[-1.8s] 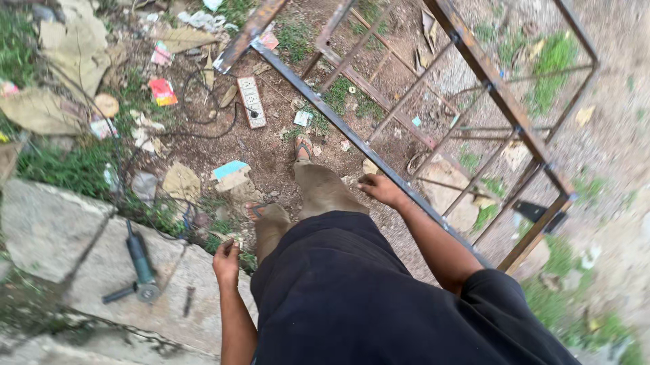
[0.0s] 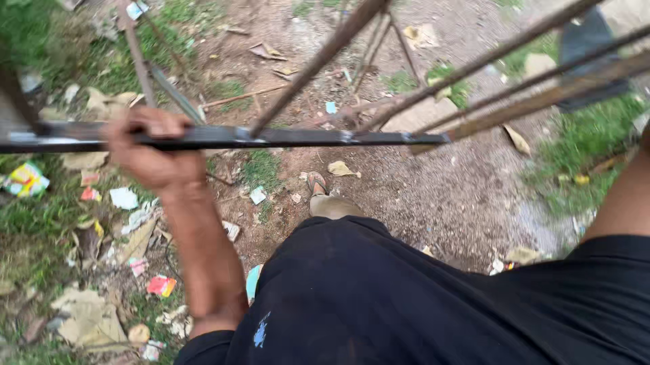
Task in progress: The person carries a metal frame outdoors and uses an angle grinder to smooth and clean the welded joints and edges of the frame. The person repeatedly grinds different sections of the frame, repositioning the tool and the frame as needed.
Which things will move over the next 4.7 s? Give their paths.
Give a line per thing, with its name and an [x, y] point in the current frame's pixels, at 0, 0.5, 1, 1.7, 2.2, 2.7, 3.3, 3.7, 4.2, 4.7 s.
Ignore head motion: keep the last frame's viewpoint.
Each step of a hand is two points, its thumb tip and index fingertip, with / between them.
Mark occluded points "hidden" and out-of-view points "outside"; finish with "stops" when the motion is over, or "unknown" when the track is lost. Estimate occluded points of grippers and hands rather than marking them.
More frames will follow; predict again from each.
welded rusty metal frame: [345, 112] [343, 129] [338, 89] [327, 71] [282, 75] [251, 105] [32, 148] stops
green angle grinder: outside outside outside outside outside outside outside outside outside [204, 321]

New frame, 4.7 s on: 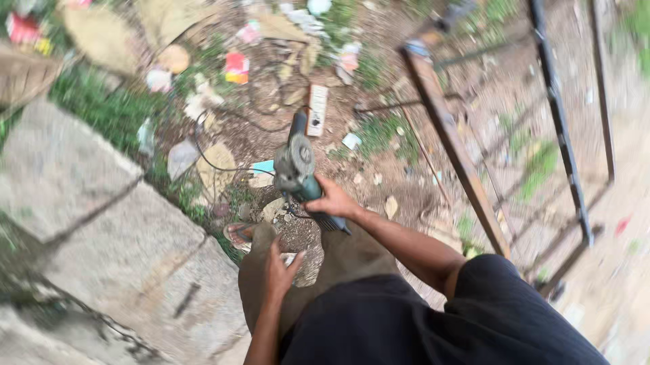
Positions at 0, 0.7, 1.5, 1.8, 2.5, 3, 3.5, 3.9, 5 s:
green angle grinder: [310, 188] [463, 175] [431, 123] [415, 110] outside [400, 1] outside stops
left hand: [304, 252]/[281, 233] [400, 223]/[395, 214] [381, 124]/[384, 125] [350, 92]/[363, 112] outside outside outside outside outside
right hand: [301, 205]/[302, 169] [504, 185]/[467, 145] [440, 103]/[434, 118] [422, 86]/[423, 112] outside/[398, 33] outside/[373, 28] outside/[381, 25] outside/[384, 27] outside/[394, 25]

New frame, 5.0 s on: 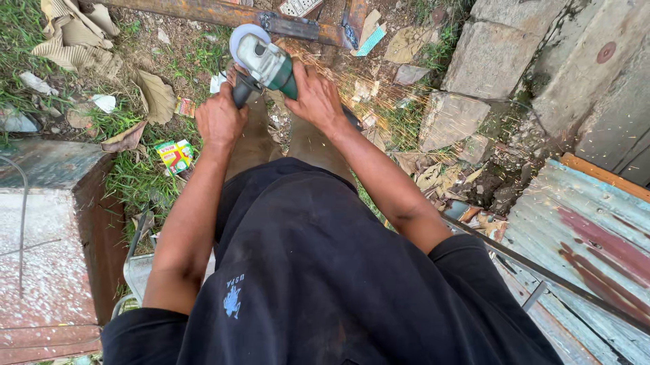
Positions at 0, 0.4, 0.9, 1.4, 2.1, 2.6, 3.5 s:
green angle grinder: [277, 71] [315, 96] [323, 87] [378, 70] outside outside outside
left hand: [246, 104]/[230, 88] [280, 120]/[266, 103] [281, 110]/[271, 93] [337, 106]/[324, 86] [438, 54]/[412, 60] [363, 13]/[346, 37] [342, 5]/[329, 27]
right hand: [288, 97]/[297, 58] [319, 120]/[336, 85] [323, 112]/[344, 80] [381, 98]/[400, 64] outside outside outside

